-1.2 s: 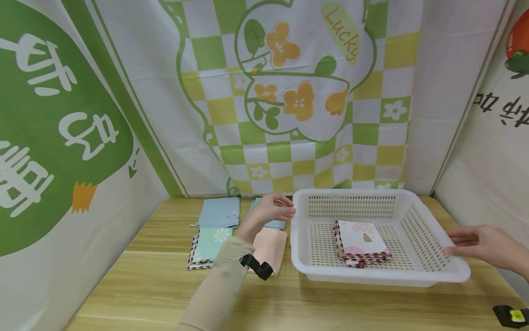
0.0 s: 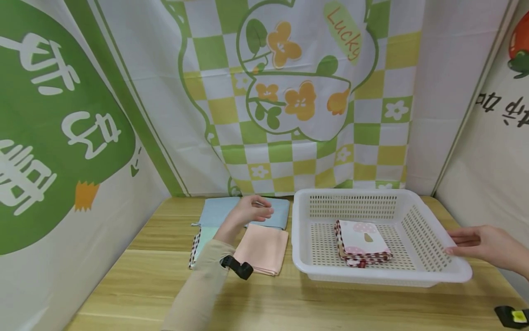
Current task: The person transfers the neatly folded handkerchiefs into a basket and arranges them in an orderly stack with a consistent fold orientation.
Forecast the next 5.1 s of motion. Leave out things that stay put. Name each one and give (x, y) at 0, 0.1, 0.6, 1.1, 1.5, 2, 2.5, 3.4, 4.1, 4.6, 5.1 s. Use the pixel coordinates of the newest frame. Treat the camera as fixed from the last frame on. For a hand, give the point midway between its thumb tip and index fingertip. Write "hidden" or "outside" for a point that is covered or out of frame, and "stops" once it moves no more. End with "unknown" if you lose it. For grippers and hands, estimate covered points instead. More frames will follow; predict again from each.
left hand: (265, 206) (263, 206) (254, 208) (244, 211) (236, 213) (225, 216) (218, 220) (204, 228) (195, 231) (190, 234) (189, 235)

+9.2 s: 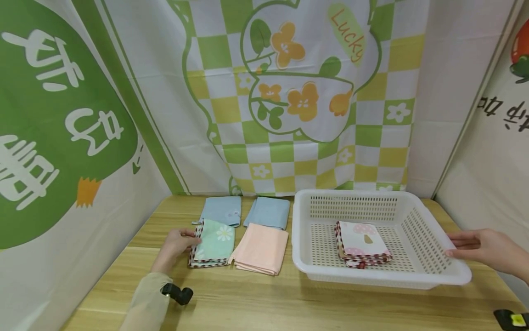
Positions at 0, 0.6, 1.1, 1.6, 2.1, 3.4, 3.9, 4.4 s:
mint green daisy handkerchief with checkered trim: (213, 242) (212, 241) (211, 240) (210, 239) (209, 238) (208, 230) (211, 227) (215, 224)
left hand: (194, 236) (193, 233) (193, 231) (193, 228) (193, 226) (192, 218) (194, 216) (197, 213)

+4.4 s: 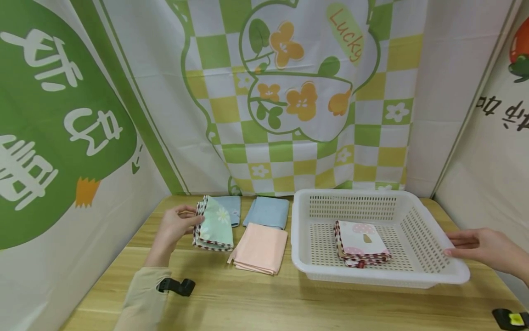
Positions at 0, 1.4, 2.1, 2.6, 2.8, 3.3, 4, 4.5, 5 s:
mint green daisy handkerchief with checkered trim: (214, 223) (235, 213) (244, 207) (248, 206) (251, 204) (260, 203) (269, 201) (276, 201) (285, 203)
left hand: (197, 213) (217, 202) (225, 197) (230, 195) (232, 194) (241, 191) (251, 190) (259, 189) (267, 189)

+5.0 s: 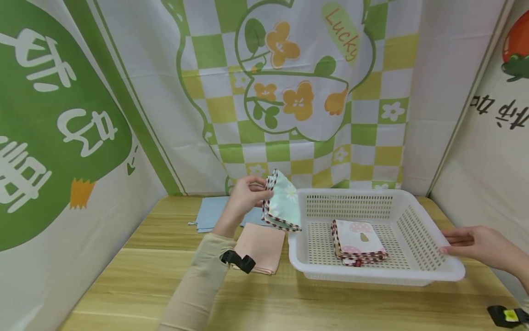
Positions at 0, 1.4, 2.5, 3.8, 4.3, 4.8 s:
mint green daisy handkerchief with checkered trim: (282, 202) (302, 204) (315, 204) (326, 206) (333, 208) (340, 211)
left hand: (264, 189) (284, 190) (296, 190) (309, 192) (315, 194) (321, 196)

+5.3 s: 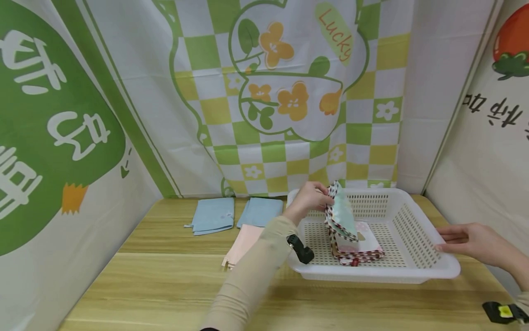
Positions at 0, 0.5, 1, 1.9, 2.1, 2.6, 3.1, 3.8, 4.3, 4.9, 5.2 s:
mint green daisy handkerchief with checkered trim: (342, 212) (348, 213) (355, 216) (365, 217) (367, 218) (368, 224) (365, 231) (364, 232) stops
left hand: (322, 198) (328, 199) (336, 200) (346, 203) (349, 203) (351, 209) (347, 214) (344, 217) (341, 216) (335, 214) (333, 213)

